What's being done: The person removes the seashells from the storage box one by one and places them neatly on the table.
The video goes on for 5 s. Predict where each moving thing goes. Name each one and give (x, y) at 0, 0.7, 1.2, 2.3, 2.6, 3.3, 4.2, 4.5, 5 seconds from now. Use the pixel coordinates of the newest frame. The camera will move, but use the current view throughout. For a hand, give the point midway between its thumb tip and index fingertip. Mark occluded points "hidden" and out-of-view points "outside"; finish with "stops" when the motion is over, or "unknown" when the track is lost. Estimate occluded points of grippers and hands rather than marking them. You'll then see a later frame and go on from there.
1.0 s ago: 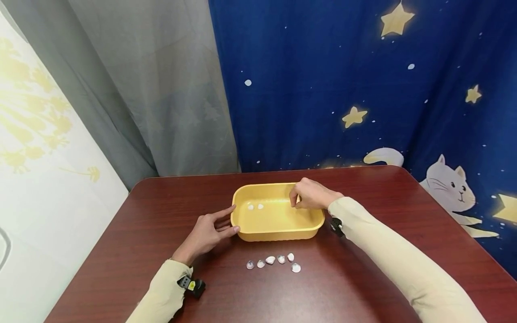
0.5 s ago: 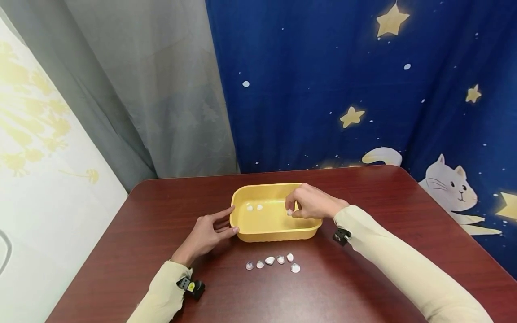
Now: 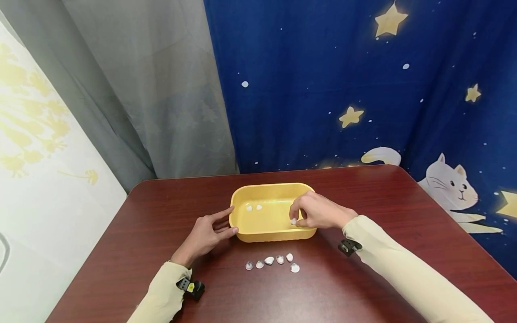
small pinkish-white seashell: (293, 222) (293, 229) (289, 239) (281, 265) (281, 269) stops
right hand: (289, 224) (288, 230) (284, 243) (277, 267) (275, 270) (275, 269) (264, 225) (259, 207) (258, 203)

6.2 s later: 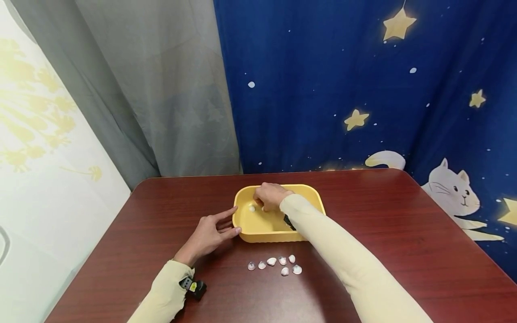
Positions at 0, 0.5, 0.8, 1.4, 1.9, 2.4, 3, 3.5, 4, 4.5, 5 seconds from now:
small white seashell: (263, 208) hidden hidden hidden hidden (262, 206) (269, 220) (272, 239) (274, 256) (275, 267) (274, 272)
right hand: (261, 208) (266, 208) (264, 205) (265, 208) (262, 206) (256, 209) (264, 224) (267, 243) (270, 259) (272, 269) (270, 276)

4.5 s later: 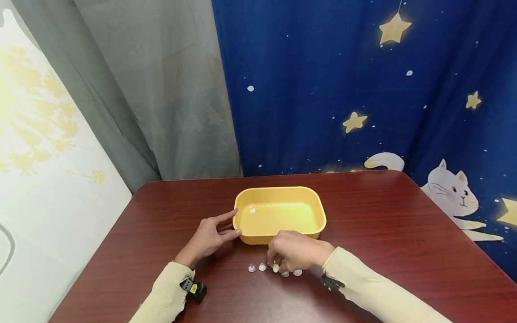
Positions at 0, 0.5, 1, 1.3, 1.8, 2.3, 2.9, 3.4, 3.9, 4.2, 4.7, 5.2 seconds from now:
right hand: (272, 270) (270, 277) (271, 276) (269, 275) (269, 262) (261, 237) (256, 214) (250, 212) stops

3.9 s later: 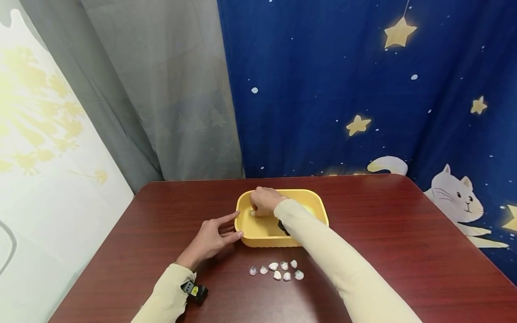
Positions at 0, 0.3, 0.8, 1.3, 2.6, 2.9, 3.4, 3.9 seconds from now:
small white seashell: (253, 214) (252, 215) hidden hidden (265, 223) (267, 238) (268, 255) (266, 274)
right hand: (251, 214) (251, 214) (252, 215) (253, 213) (261, 226) (263, 239) (266, 259) (263, 276)

